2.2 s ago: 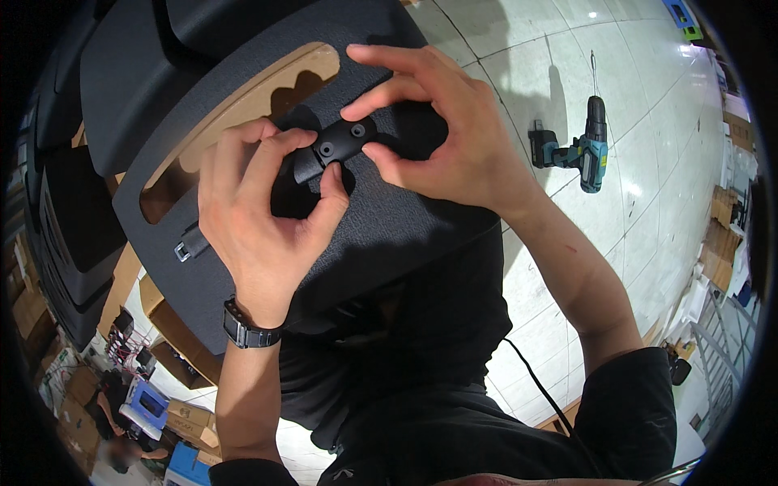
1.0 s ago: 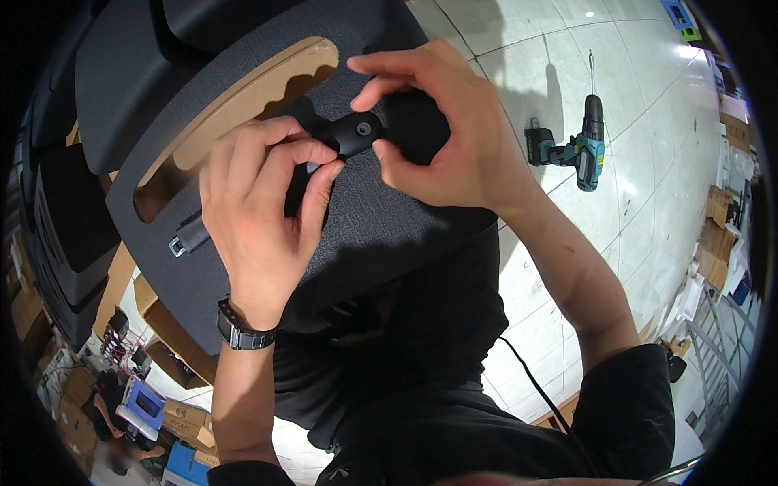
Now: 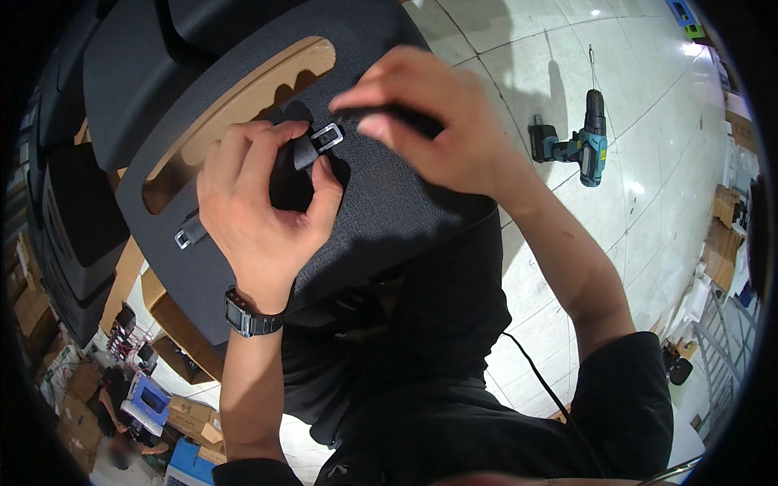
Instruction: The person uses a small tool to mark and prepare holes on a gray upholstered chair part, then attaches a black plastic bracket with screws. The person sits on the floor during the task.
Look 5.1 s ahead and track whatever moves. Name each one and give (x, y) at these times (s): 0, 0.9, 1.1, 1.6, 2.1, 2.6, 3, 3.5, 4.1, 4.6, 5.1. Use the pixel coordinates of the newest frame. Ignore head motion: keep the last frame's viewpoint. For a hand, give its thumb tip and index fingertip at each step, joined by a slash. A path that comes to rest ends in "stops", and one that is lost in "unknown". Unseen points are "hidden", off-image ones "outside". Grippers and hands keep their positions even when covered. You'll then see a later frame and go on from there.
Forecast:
black plastic two-hole bracket: (365, 117) (397, 130) (392, 137) (381, 99) (366, 115) (362, 115) (346, 129) stops
right hand: (377, 121)/(355, 73) (370, 157)/(369, 119) (370, 151)/(368, 123) (365, 113)/(348, 82) (384, 118)/(341, 93) (377, 127)/(343, 96) (365, 144)/(334, 115) (360, 149)/(334, 122) (362, 149)/(325, 89) (361, 150)/(327, 86) (359, 144)/(330, 90)

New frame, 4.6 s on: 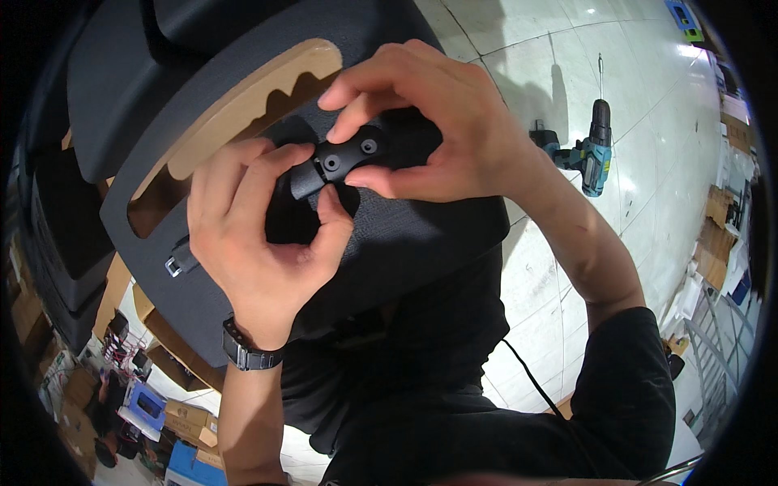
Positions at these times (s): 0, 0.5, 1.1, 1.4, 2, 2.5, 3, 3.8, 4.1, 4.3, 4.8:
black plastic two-hole bracket: (349, 154) (349, 151) (349, 151) (347, 155) (356, 160) (355, 155) (354, 158) (411, 84) (412, 77) (437, 272) (386, 387)
black strap handle with metal ends: (247, 214) (247, 213) (248, 212) (245, 214) (251, 217) (252, 215) (241, 214) (213, 221) (213, 234) (219, 238) (219, 238)
left hand: (318, 195)/(299, 157) (320, 191)/(302, 151) (313, 192)/(300, 154) (311, 198)/(298, 157) (335, 195)/(302, 168) (339, 189)/(301, 166) (316, 194)/(296, 165) (323, 167)/(313, 134) (341, 184)/(320, 155) (343, 344)/(324, 342) (377, 400)/(371, 391)
right hand: (361, 171)/(324, 102) (358, 165)/(328, 108) (365, 157)/(336, 91) (372, 161)/(339, 99) (390, 160)/(340, 94) (381, 161)/(346, 97) (385, 158)/(385, 137) (419, 76)/(417, 71) (429, 70)/(425, 63) (451, 273)/(444, 260) (396, 386)/(388, 372)

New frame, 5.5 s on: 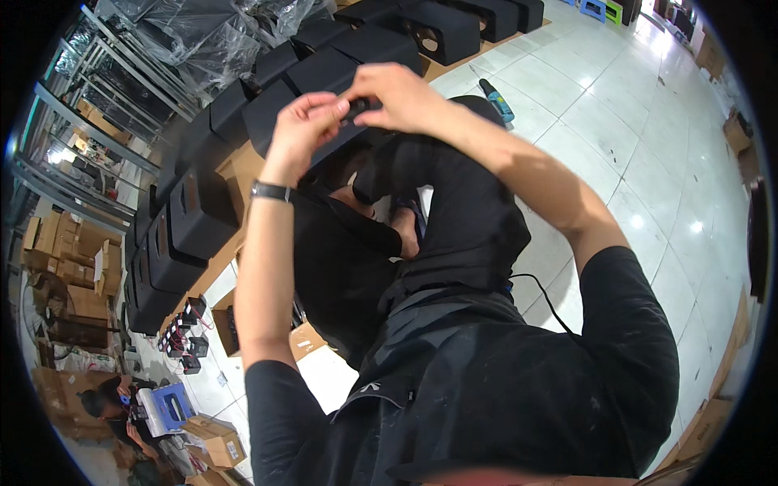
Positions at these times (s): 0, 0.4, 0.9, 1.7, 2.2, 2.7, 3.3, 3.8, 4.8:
black plastic two-hole bracket: (354, 109) (367, 66) (450, 113) (379, 89) (349, 90) (348, 102) (357, 106) stops
left hand: (343, 105)/(337, 100) (353, 58)/(353, 60) (313, 134)/(306, 130) (370, 100)/(371, 81) (345, 97)/(343, 86) (344, 107)/(340, 102) (354, 113)/(353, 103) stops
right hand: (359, 124)/(350, 98) (378, 79)/(371, 59) (449, 126)/(447, 108) (384, 97)/(376, 72) (375, 90)/(372, 69) (378, 108)/(371, 104) (379, 108)/(370, 104) (380, 107)/(377, 101) (381, 106)/(374, 96)

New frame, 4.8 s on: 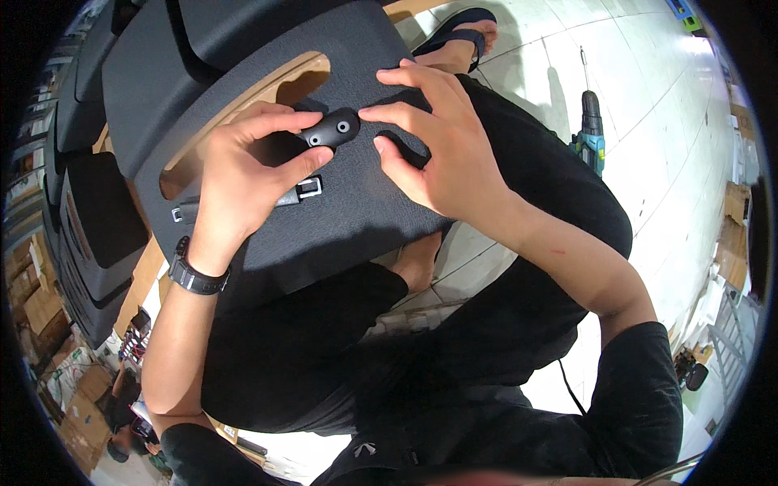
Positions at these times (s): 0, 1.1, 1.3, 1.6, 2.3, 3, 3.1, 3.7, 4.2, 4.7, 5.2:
left hand: (322, 158)/(318, 119) (326, 160)/(317, 120) (327, 162)/(318, 120) (326, 162)/(315, 121) (329, 163)/(311, 126) (323, 162)/(308, 126) (324, 161)/(307, 125) (321, 156)/(305, 122) (318, 142)/(301, 119) (294, 155)/(285, 131) (294, 146)/(286, 128)
right hand: (387, 143)/(372, 117) (391, 141)/(374, 115) (392, 142)/(374, 115) (388, 146)/(367, 119) (387, 150)/(360, 127) (386, 148)/(361, 125) (385, 147)/(361, 126) (365, 144)/(352, 126) (346, 143)/(346, 121) (342, 139)/(340, 112) (323, 134)/(296, 91)

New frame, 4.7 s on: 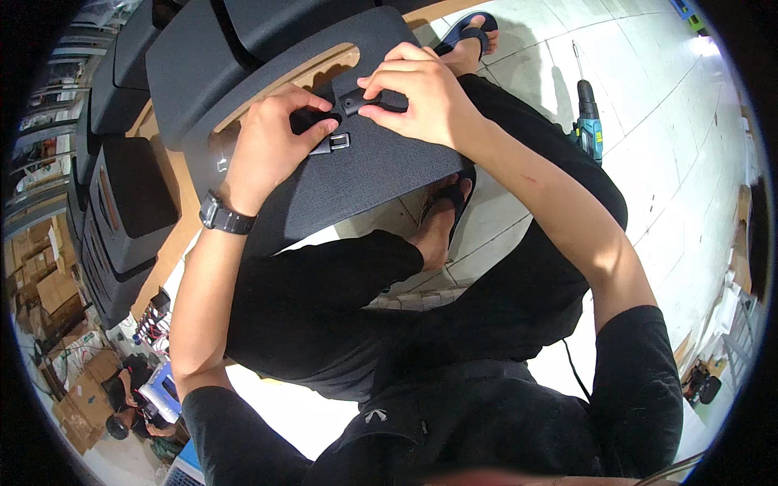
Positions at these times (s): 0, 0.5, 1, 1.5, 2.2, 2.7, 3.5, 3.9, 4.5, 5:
black plastic two-hole bracket: (359, 101) (358, 97) (375, 80) (365, 98) (357, 97) (358, 91) (354, 90) (354, 97) (355, 140) hidden
left hand: (328, 125)/(322, 106) (329, 117)/(323, 105) (334, 121)/(339, 101) (325, 122)/(331, 108) (331, 125)/(333, 109) (343, 131)/(331, 108) (342, 133)/(334, 101) (331, 137)/(332, 105) (324, 158)/(326, 132) (355, 145)/(345, 120)
right hand: (369, 115)/(367, 92) (353, 111)/(333, 75) (362, 83)/(374, 25) (360, 106)/(352, 50) (361, 111)/(352, 52) (359, 120)/(349, 60) (377, 124)/(362, 61) (388, 122)/(375, 85) (407, 112)/(396, 103) (409, 100)/(391, 91)

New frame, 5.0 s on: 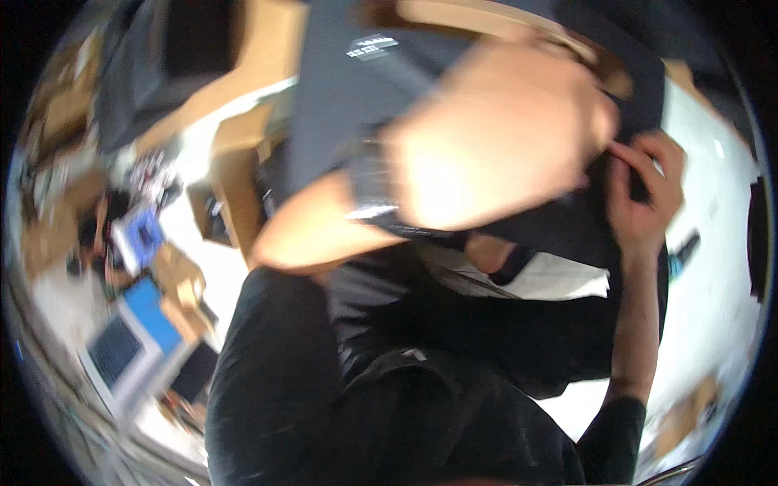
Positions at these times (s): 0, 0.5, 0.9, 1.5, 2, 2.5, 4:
left hand: (562, 179)/(574, 146) (247, 268)/(243, 264) (344, 295)/(347, 298) (334, 281)/(319, 305) (303, 246)/(294, 243) (213, 276)/(213, 263) outside
right hand: (617, 162)/(615, 144) (660, 106)/(658, 97) (676, 68)/(679, 64) (658, 69)/(660, 55) (584, 195)/(618, 149) (344, 318)/(332, 279) (641, 138)/(653, 145)

